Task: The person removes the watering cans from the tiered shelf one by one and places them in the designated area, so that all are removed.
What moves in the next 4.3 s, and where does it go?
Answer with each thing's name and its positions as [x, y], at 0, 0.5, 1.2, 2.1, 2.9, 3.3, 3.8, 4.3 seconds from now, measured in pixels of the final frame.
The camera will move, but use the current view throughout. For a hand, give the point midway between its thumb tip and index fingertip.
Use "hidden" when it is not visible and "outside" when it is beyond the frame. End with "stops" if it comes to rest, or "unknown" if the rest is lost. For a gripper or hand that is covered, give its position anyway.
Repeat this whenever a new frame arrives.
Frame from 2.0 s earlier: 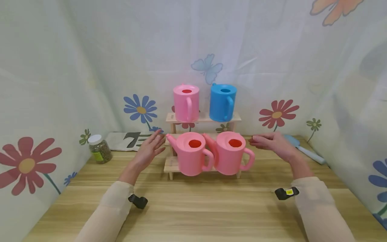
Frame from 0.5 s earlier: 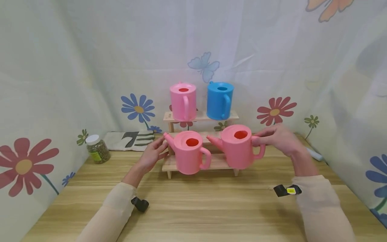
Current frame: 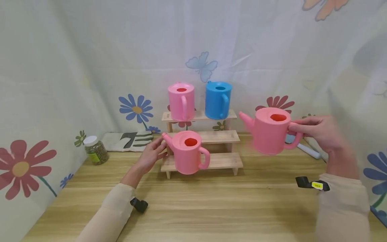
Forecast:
coral pink watering can: [270, 131] [260, 131] [243, 135] stops
right hand: [282, 126] [266, 126] [244, 133] [220, 129] [195, 147] [194, 148] [195, 148] [202, 140]

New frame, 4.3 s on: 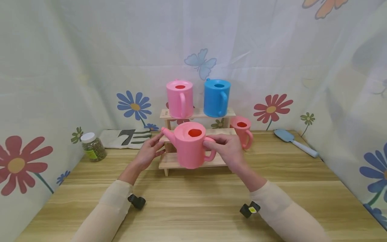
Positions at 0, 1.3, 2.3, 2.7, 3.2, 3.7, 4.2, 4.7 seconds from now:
coral pink watering can: [190, 146] [234, 116] [265, 106] [267, 108] [267, 115] [268, 121] [267, 126] [262, 131]
right hand: [200, 138] [249, 113] [275, 104] [276, 105] [272, 113] [270, 119] [269, 125] [264, 130]

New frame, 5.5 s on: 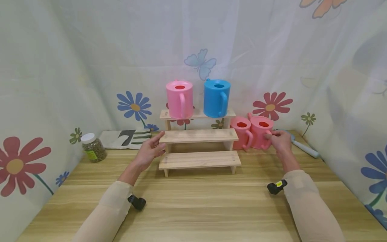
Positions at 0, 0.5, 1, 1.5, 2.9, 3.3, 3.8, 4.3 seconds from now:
right hand: [261, 133] [264, 130] [266, 119] [254, 116] [218, 94] [222, 93] [223, 93] [229, 94]

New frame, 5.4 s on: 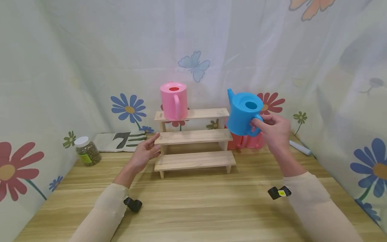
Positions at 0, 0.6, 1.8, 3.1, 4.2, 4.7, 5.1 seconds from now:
blue watering can: [244, 114] [248, 127] [251, 143] [246, 152] [242, 150] stops
right hand: [250, 117] [258, 128] [260, 144] [254, 153] [253, 148] [263, 135] [252, 127]

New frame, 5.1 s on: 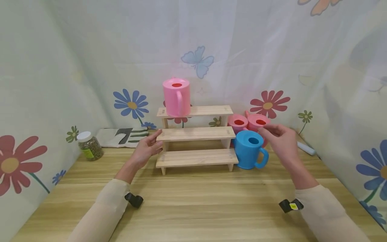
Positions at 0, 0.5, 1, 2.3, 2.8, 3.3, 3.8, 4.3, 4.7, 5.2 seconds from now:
light pink watering can: [177, 97] [177, 97] [177, 97] [177, 101] [178, 101] [189, 100] [221, 101] [249, 109] [263, 114] [278, 122]
right hand: [256, 125] [220, 113] [190, 106] [182, 94] [184, 95] [197, 95] [232, 95] [260, 104] [273, 111] [287, 121]

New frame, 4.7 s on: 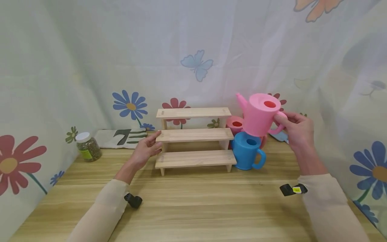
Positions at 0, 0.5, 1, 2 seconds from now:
light pink watering can: [261, 116] [276, 124] [284, 131] [273, 149]
right hand: [271, 113] [284, 123] [292, 129] [281, 149]

